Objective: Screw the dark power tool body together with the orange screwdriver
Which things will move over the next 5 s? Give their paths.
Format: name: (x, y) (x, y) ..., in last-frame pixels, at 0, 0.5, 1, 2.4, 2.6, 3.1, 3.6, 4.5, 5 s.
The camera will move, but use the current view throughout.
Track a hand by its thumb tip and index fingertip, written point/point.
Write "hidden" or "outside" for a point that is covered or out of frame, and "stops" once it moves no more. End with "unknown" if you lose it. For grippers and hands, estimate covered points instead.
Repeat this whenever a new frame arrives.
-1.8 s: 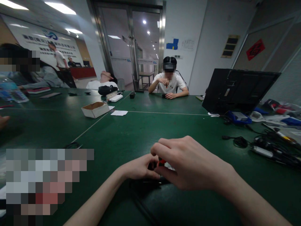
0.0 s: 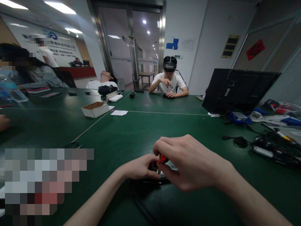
orange screwdriver: (162, 159) (163, 159) (162, 158) (163, 159) (163, 161) (169, 150) (169, 153) stops
left hand: (160, 180)/(161, 172) (159, 181)/(163, 171) (160, 181)/(161, 172) (160, 180)/(162, 171) (159, 184)/(163, 170) (163, 178)/(165, 168) (166, 177)/(167, 166) (163, 177)/(165, 167) unknown
right hand: (162, 166)/(161, 161) (161, 166)/(161, 159) (158, 165)/(160, 157) (163, 165)/(161, 161) (158, 165)/(163, 160) (164, 155)/(165, 150) (164, 156)/(165, 152) (170, 159)/(165, 154) (166, 159)/(165, 154)

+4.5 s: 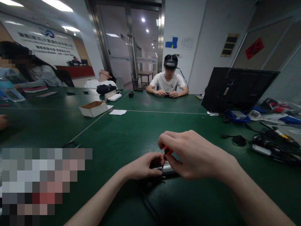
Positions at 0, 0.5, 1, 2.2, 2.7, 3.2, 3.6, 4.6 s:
right hand: (169, 157)/(164, 153) (165, 158)/(164, 153) (165, 160)/(167, 158) (161, 155)/(165, 151) (165, 155)/(163, 150) (166, 160)/(162, 153) (166, 158)/(164, 153) (163, 154)/(167, 149)

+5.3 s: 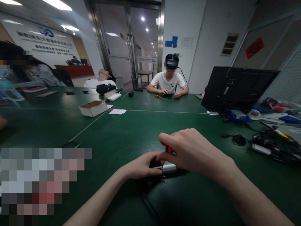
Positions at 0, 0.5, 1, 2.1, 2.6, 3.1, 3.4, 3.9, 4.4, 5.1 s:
right hand: (160, 155)/(166, 148) (162, 150)/(166, 146) (161, 150)/(166, 144) (164, 153)/(162, 146) (165, 157)/(163, 152) (168, 158)/(164, 153) (160, 154)/(167, 147) (160, 154)/(166, 148) (165, 153)/(164, 148) (162, 156)/(163, 149)

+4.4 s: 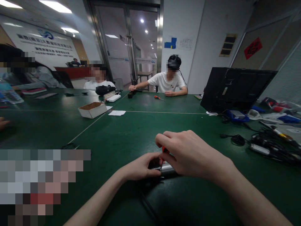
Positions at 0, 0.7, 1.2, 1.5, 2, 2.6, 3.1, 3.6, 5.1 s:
right hand: (163, 154)/(162, 149) (160, 157)/(162, 150) (166, 156)/(164, 152) (158, 158)/(166, 153) (163, 153)/(164, 149) (163, 155)/(162, 151) (163, 161)/(162, 156) (160, 159)/(167, 155) (165, 156)/(162, 149)

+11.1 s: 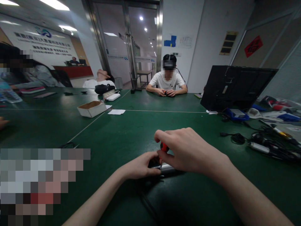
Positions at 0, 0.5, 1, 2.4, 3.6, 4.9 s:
right hand: (162, 151)/(160, 145) (157, 149)/(166, 147) (158, 157)/(158, 146) (157, 152)/(159, 146) (159, 149)/(166, 150) (158, 152)/(162, 143)

